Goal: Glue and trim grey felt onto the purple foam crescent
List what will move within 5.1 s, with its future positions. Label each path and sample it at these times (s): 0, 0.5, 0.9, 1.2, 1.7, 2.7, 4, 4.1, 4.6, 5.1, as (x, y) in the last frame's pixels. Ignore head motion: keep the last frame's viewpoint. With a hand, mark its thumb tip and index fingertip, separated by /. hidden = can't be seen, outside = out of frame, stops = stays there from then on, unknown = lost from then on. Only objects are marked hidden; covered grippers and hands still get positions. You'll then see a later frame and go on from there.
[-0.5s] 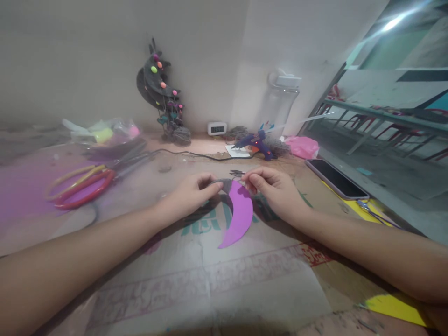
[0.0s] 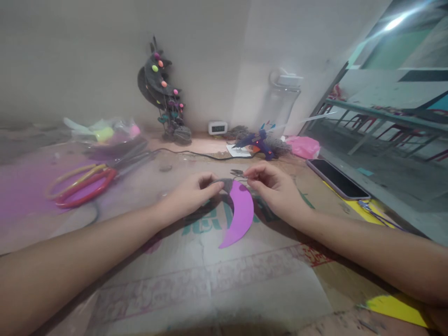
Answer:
right hand: (250, 183)/(246, 178) (255, 182)/(254, 184) (271, 162)/(272, 155) (258, 175)/(255, 179) (259, 184)/(255, 182) (246, 181)/(248, 178) (242, 181)/(245, 187) (241, 179)/(244, 191) (233, 193)/(240, 200) (257, 163)/(253, 168)

